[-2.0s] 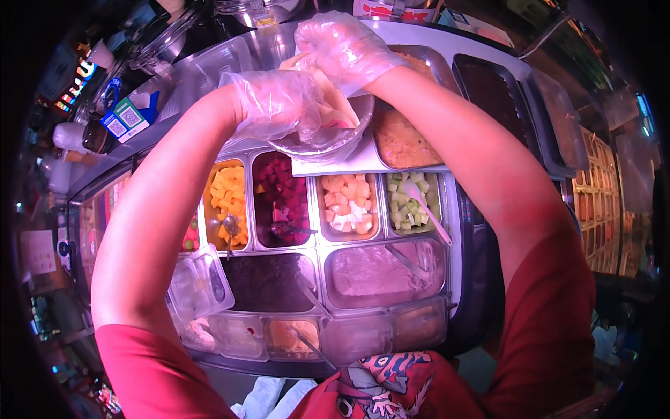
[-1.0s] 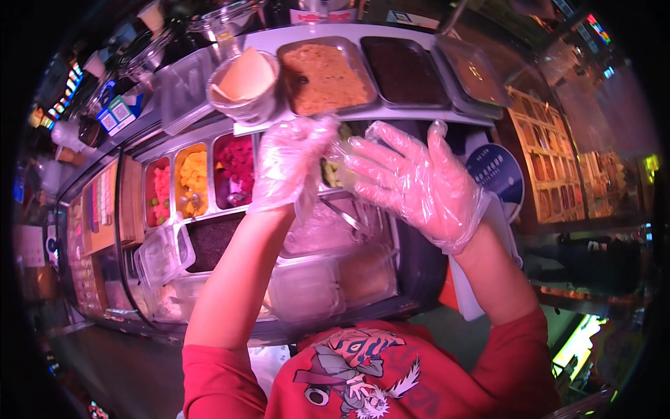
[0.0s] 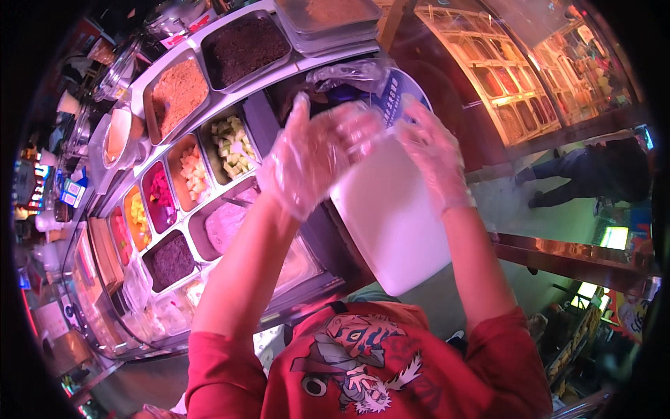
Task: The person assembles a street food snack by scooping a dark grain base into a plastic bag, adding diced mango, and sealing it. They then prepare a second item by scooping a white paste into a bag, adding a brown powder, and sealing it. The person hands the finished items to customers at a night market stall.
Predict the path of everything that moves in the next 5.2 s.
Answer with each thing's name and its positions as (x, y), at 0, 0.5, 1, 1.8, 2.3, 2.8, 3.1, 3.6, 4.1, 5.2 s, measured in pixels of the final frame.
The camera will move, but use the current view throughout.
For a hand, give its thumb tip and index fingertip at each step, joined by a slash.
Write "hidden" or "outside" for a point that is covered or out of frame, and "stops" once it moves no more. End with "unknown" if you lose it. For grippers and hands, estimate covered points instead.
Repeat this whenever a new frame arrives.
white plastic box lid: (393, 215) (393, 215) (387, 213) (398, 167) (388, 144) (356, 123) stops
clear plastic film: hidden hidden hidden (394, 233) hidden hidden hidden (410, 198) (390, 215) (375, 196)
left hand: (296, 106)/(347, 106) (268, 197)/(304, 159) (349, 221)/(353, 218) (376, 142)/(386, 144) (379, 156)/(377, 147) (389, 182)/(385, 179) (392, 174)/(388, 167) (380, 182)/(378, 183) (364, 189)/(358, 181) (404, 217)/(404, 195)
right hand: (403, 129)/(408, 112) (382, 100)/(380, 99) (425, 160)/(425, 126) (424, 261)/(427, 252) (394, 216)/(387, 195) (369, 190)/(364, 175) (369, 190)/(363, 178) (388, 203)/(381, 193) (444, 207)/(446, 190) (438, 223)/(441, 214)

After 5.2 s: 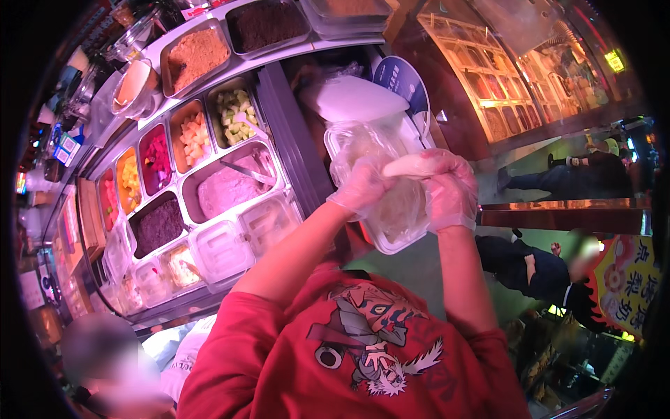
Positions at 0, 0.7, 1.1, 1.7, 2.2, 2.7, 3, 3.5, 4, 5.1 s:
piece of white dough: (412, 167) (406, 177) (408, 181) (407, 169) (365, 145) (364, 146) (387, 163) (393, 173) (379, 154) (403, 166)
clear plastic film: (375, 157) (370, 153) (382, 155) (407, 156) (407, 156) (407, 156) (407, 156) (407, 156) (407, 156) (387, 146)
left hand: (398, 183)/(398, 164) (396, 214)/(405, 159) (396, 173)/(394, 141) (411, 196)/(410, 159) (386, 147)/(374, 132) (374, 144)/(381, 146) (408, 175)/(396, 156) (409, 174)/(391, 155) (407, 159)/(394, 140) (409, 171)/(405, 151)
right hand: (431, 182)/(434, 172) (420, 181)/(421, 170) (442, 180)/(445, 168) (434, 158)/(432, 145) (372, 174)/(374, 163) (379, 192)/(378, 179) (418, 177)/(426, 159) (396, 186)/(400, 174) (390, 175)/(389, 167) (383, 184)/(399, 149)

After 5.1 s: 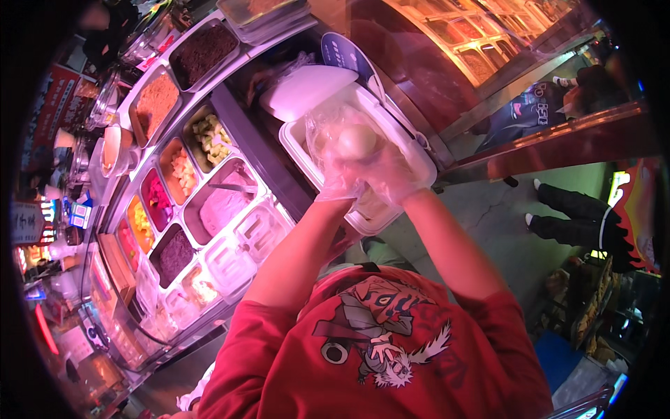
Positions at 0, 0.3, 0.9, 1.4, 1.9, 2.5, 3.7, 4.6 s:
white plastic box lid: (310, 90) (310, 90) (310, 90) (312, 92) (342, 152) (355, 147) stops
piece of white dough: (356, 140) (360, 131) (419, 206) (413, 185) (411, 138) (239, 214) (168, 281) (175, 272)
clear plastic film: (335, 126) (333, 122) (353, 142) (345, 139) hidden hidden hidden hidden
left hand: (372, 143)/(362, 124) (370, 140)/(367, 124) (374, 209)/(371, 203) (309, 95)/(297, 102) (340, 179)/(334, 171) (218, 221)/(247, 165) (166, 293)/(172, 265) (189, 290)/(179, 266)
right hand: (336, 167)/(350, 124) (338, 144)/(342, 123) (409, 195)/(405, 169) (409, 153)/(384, 159) (419, 129)/(383, 106) (240, 221)/(203, 202) (166, 240)/(179, 247) (177, 269)/(160, 268)

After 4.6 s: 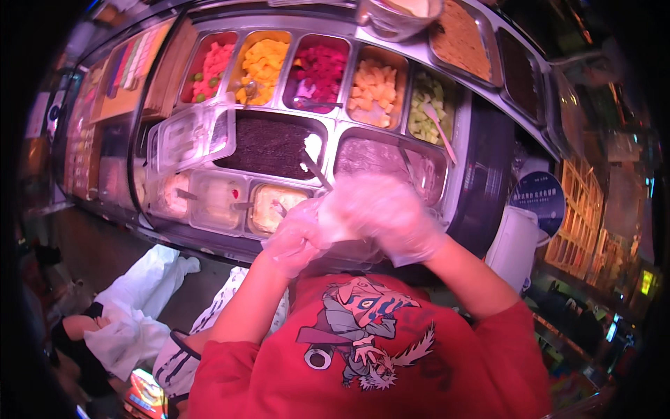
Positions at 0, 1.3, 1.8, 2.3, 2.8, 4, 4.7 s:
piece of white dough: (340, 217) (358, 216) (355, 240) (364, 212) (408, 185) (386, 180) (339, 150)
metal spatula with purple paste: (405, 163) (421, 186) (422, 181) (421, 226) (429, 187) (413, 188) (437, 190)
left hand: (329, 245)/(345, 210) (338, 201)/(353, 197) (345, 231)/(359, 222) (348, 198)/(364, 193) (372, 161)/(410, 157) (354, 156)/(392, 153) (300, 141)/(335, 127)
right hand: (358, 222)/(341, 201) (434, 180)/(435, 181) (435, 184)/(436, 183) (429, 202)/(432, 211) (449, 218)/(449, 202) (433, 227)/(427, 199) (460, 218)/(450, 200)

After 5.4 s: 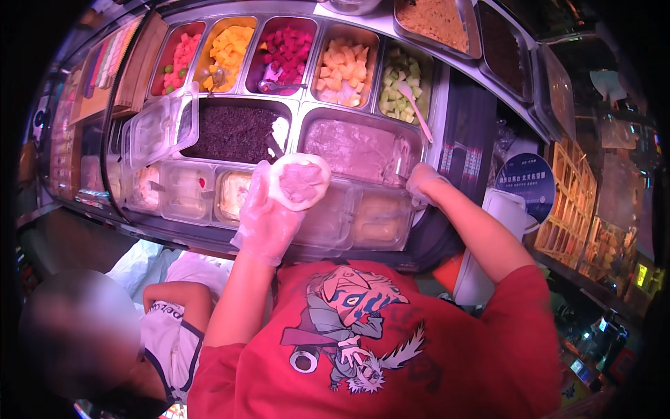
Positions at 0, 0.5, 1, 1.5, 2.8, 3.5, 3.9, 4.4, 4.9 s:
piece of white dough: (299, 181) (335, 160) (342, 153) (325, 174) (264, 259) (285, 276) (299, 276) (321, 271) (323, 268)
metal spatula with purple paste: (403, 177) (413, 180) (399, 175) (405, 172) (399, 157) stops
clear plastic pan lid: (381, 219) (381, 219) (381, 219) (381, 219) (377, 222) (321, 231) stops
metal spatula with beige paste: hidden hidden hidden hidden (387, 209) (383, 212) (381, 215) (381, 213) (376, 224)
left hand: (255, 171)/(292, 157) (297, 142)/(333, 136) (314, 134)/(344, 128) (270, 152)/(322, 144) (221, 258)/(247, 240) (234, 268)/(273, 250) (249, 267)/(287, 252) (274, 256)/(316, 241) (286, 252)/(321, 241)
right hand: (414, 187)/(415, 186) (429, 201)/(420, 204) (429, 215)/(419, 186) (424, 171)/(423, 171) (398, 193)/(399, 188) (336, 188)/(332, 179) (401, 213)/(403, 212) (395, 232)/(393, 230) (391, 238)/(390, 243)

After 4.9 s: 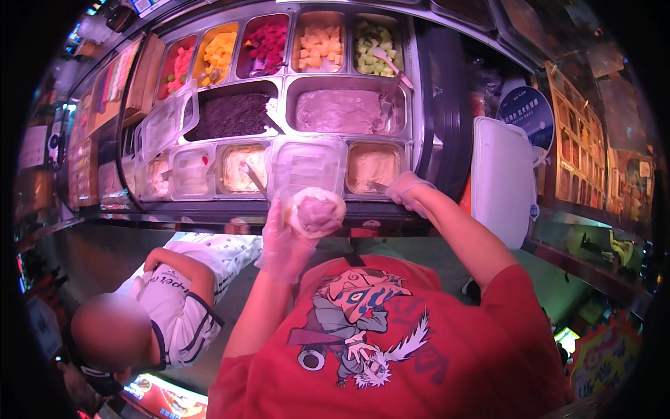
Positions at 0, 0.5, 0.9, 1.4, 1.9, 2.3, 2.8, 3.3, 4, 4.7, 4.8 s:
piece of white dough: (315, 213) (363, 193) (375, 198) (375, 171) (368, 158) (350, 162) (302, 188) (302, 189) (359, 173) (342, 162) (341, 163)
metal spatula with beige paste: (379, 186) (391, 183) (411, 192) (401, 174) (390, 184) (430, 178) (380, 174) (384, 191) (415, 174) (377, 179) (375, 183)
left hand: (274, 197)/(311, 187) (322, 157)/(372, 169) (336, 160)/(379, 169) (320, 150)/(371, 150) (300, 136)/(364, 126) (280, 147)/(328, 130) (249, 179)/(288, 164) (248, 177)/(300, 163) (300, 143)/(367, 144) (264, 146)/(334, 124) (264, 148)/(336, 127)
right hand: (396, 197)/(396, 203) (422, 208)/(418, 190) (454, 203)/(444, 187) (426, 213)/(427, 192) (422, 222)/(418, 195) (449, 209)/(450, 188) (398, 190)/(398, 191) (402, 201)/(397, 210) (456, 201)/(448, 181) (412, 224)/(406, 200) (407, 225)/(402, 203)

